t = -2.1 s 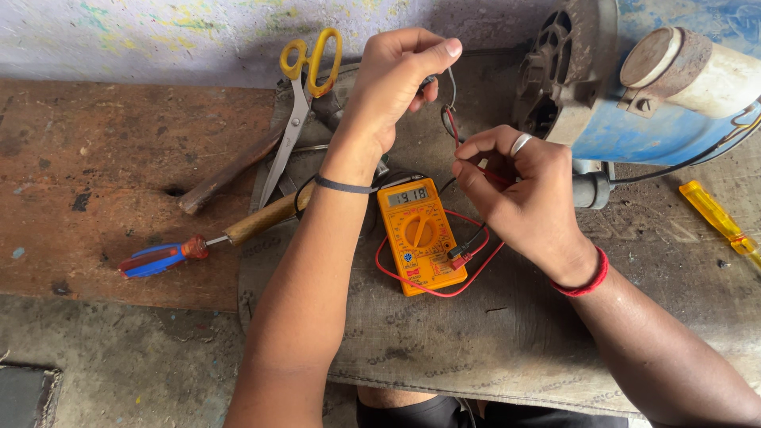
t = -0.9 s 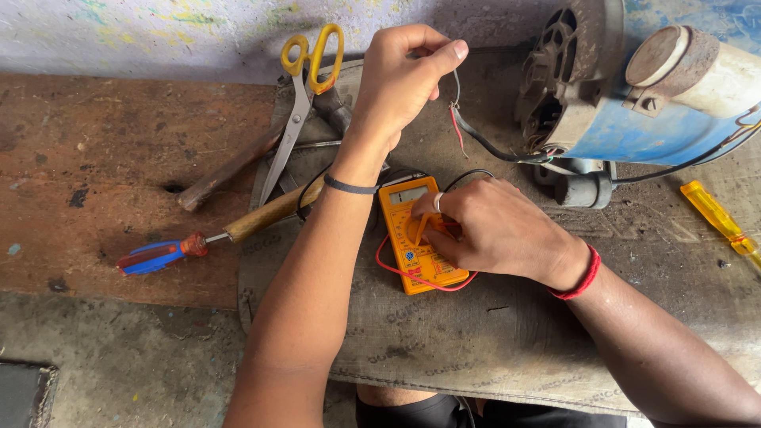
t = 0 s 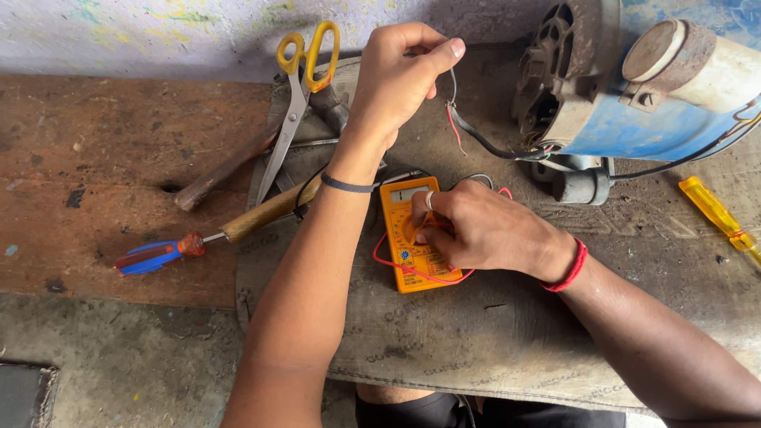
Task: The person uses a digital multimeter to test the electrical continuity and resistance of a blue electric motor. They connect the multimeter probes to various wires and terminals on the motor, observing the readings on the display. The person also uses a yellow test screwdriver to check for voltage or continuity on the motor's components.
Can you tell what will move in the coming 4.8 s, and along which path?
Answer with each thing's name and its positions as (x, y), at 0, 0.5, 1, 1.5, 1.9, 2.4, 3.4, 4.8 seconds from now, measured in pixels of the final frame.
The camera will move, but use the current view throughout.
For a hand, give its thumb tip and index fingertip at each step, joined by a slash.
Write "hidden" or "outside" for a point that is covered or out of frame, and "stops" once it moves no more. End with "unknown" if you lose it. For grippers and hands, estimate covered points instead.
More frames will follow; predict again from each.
red multimeter probe lead: (464, 277) (471, 276) (473, 275) (484, 279) (486, 278) (496, 277) (498, 258) (506, 236)
black multimeter probe lead: (413, 53) (415, 51) (415, 52) (418, 54) (420, 55) (417, 54) (425, 76) (424, 72)
left hand: (461, 48)/(453, 61) (462, 46)/(454, 58) (463, 46)/(456, 59) (465, 49)/(457, 62) (466, 51)/(458, 63) (461, 48)/(456, 61) (454, 27)/(453, 51) (454, 28)/(459, 44)
right hand: (426, 238)/(421, 224) (419, 235)/(427, 229) (438, 238)/(416, 228) (428, 234)/(412, 228) (430, 230)/(412, 227) (438, 227)/(414, 212) (453, 166)/(459, 141) (478, 141)/(478, 144)

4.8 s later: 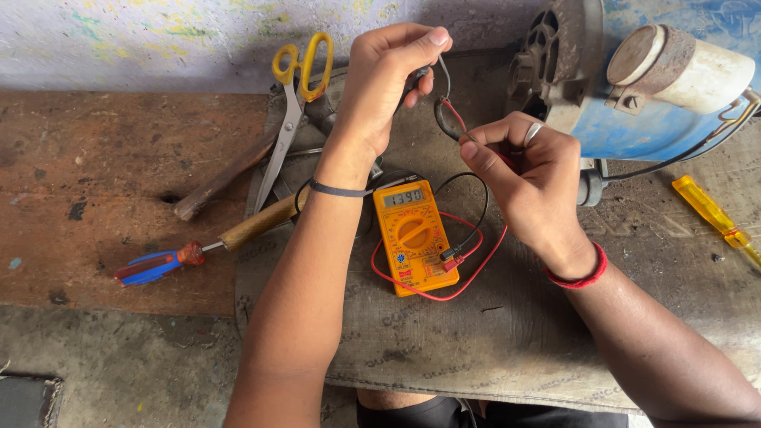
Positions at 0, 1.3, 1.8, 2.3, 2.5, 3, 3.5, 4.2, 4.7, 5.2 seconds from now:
red multimeter probe lead: (501, 240) (506, 221) (506, 220) (511, 223) (512, 222) (512, 220) (515, 220) (514, 223) (514, 220) (511, 232)
right hand: (469, 145)/(470, 149) (483, 140)/(471, 147) (485, 135)/(477, 149) (478, 135)/(475, 144) (485, 132)/(481, 142) (490, 129)/(484, 141) (492, 132)/(483, 143) (485, 135)/(479, 145) (486, 136)/(479, 146) (478, 137)/(475, 146)

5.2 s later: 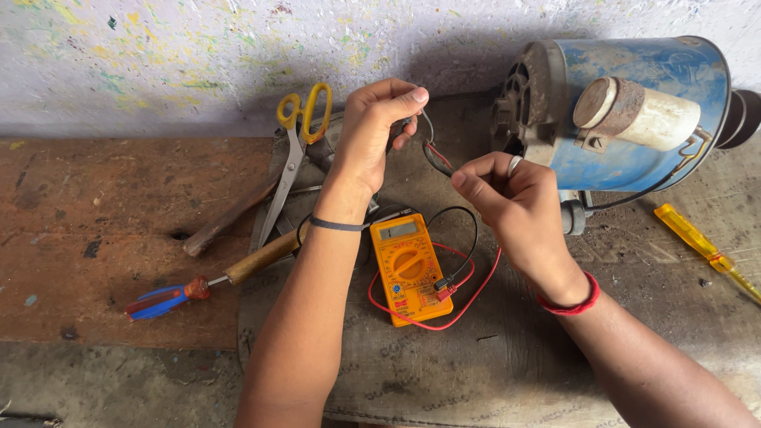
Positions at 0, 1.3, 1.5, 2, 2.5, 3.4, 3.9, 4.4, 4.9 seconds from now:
red multimeter probe lead: (496, 260) (548, 245) (548, 245) (544, 252) (545, 255) (533, 270) (537, 241) (496, 200) (478, 194)
black multimeter probe lead: (397, 127) (393, 122) (392, 123) (392, 123) (392, 123) (394, 124) (389, 123) (416, 132) (441, 159)
black motor cable with stripped wires: (428, 153) (441, 158) (441, 159) (441, 156) (441, 157) (442, 156) (442, 154) (449, 183) (458, 204)
left hand: (422, 93)/(422, 105) (412, 87)/(410, 100) (412, 87)/(410, 100) (412, 86)/(410, 101) (412, 86)/(411, 102) (412, 87)/(412, 103) (402, 85)/(407, 99) (454, 137)/(449, 140) (468, 189)/(482, 165)
right hand: (461, 176)/(460, 183) (645, 129)/(642, 122) (647, 128)/(640, 121) (645, 133)/(632, 118) (640, 133)/(626, 128) (534, 155)/(538, 147) (619, 125)/(631, 143) (524, 161)/(536, 142) (486, 165)/(513, 159)

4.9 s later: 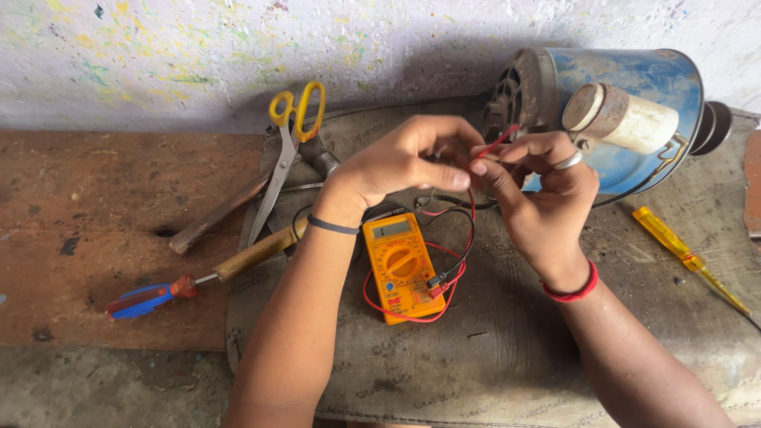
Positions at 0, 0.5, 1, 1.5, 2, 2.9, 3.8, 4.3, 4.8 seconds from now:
blue electric motor: (597, 121) (597, 121) (588, 123) (583, 122) (586, 112) (587, 117) (587, 117) (593, 118) (582, 114)
red multimeter probe lead: (473, 190) (423, 167) (417, 179) (417, 175) (415, 175) (441, 119) (446, 115) (463, 127) (478, 124)
black multimeter probe lead: (438, 155) (376, 156) (388, 165) (405, 166) (407, 170) (446, 207) (463, 207) stops
left hand: (464, 184)/(478, 162) (373, 64)/(389, 65) (413, 80)/(423, 103) (410, 87)/(410, 120) (416, 90)/(417, 124) (454, 128)/(461, 139) (481, 131)/(469, 143) (498, 152)/(489, 127) (516, 170)/(500, 138)
right hand: (481, 162)/(508, 156) (751, 118)/(757, 134) (673, 86)/(703, 71) (702, 90)/(703, 96) (734, 52)/(705, 67) (737, 92)/(718, 130) (435, 209)/(447, 194) (728, 106)/(714, 121) (724, 73)/(677, 67)

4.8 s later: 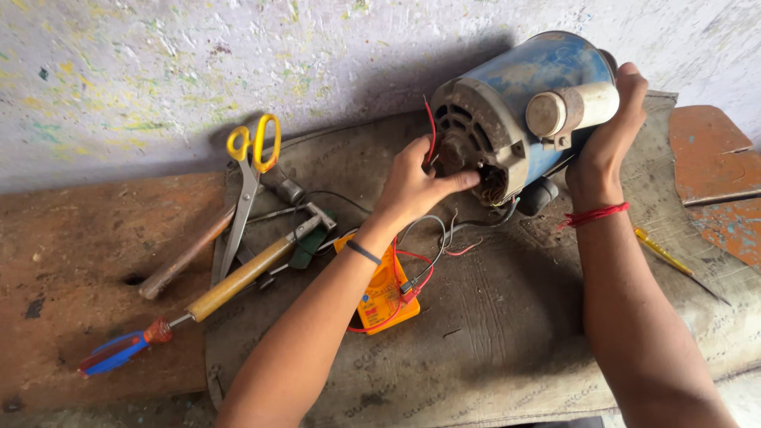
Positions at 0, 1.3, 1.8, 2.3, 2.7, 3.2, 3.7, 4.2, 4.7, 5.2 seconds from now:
blue electric motor: (526, 119) (498, 137) (484, 137) (477, 130) (482, 124) (482, 130) (482, 130) (474, 131) (478, 132) (481, 129)
red multimeter probe lead: (433, 138) (433, 191) (410, 188) (395, 179) (388, 148) (362, 236) (356, 241) (381, 248) (391, 256) (389, 249)
black multimeter probe lead: (433, 218) (433, 218) (433, 218) (433, 218) (438, 230) (426, 215) (400, 230) (399, 229) (442, 269) (452, 218)
left hand: (473, 178)/(455, 149) (505, 180)/(451, 185) (482, 169)/(442, 150) (466, 158)/(434, 146) (455, 159)/(434, 150) (404, 193)/(413, 194) (403, 188)/(407, 177) (439, 159)/(406, 84) stops
right hand: (639, 72)/(601, 69) (658, 82)/(661, 83) (537, 122)/(551, 125) (553, 111)/(556, 116) (459, 183)/(451, 175) (441, 197)/(429, 191) (423, 233)/(406, 218) (423, 239)/(401, 227) (491, 286)/(474, 268) (435, 363)/(394, 332)

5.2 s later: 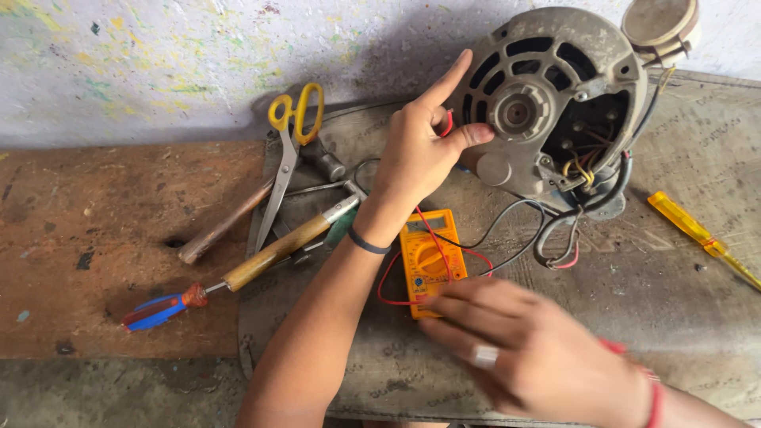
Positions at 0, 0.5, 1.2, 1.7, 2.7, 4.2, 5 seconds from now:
blue electric motor: (549, 105) (544, 109) (549, 114) (542, 118) (547, 113) (532, 109) (532, 107)
red multimeter probe lead: (430, 233) (437, 219) (431, 219) (421, 220) (430, 240) (402, 217) (388, 197)
left hand: (491, 138)/(463, 52) (488, 140)/(462, 54) (492, 143)/(469, 57) (489, 153)/(469, 58) (492, 145)/(484, 67) (463, 122)/(452, 102) (343, 55)/(348, 54)
right hand: (476, 359)/(434, 322) (453, 332)/(437, 305) (542, 312)/(520, 297) (545, 165)/(598, 107) (603, 131)/(601, 118) (630, 66)/(624, 67) (603, 81)/(602, 78)

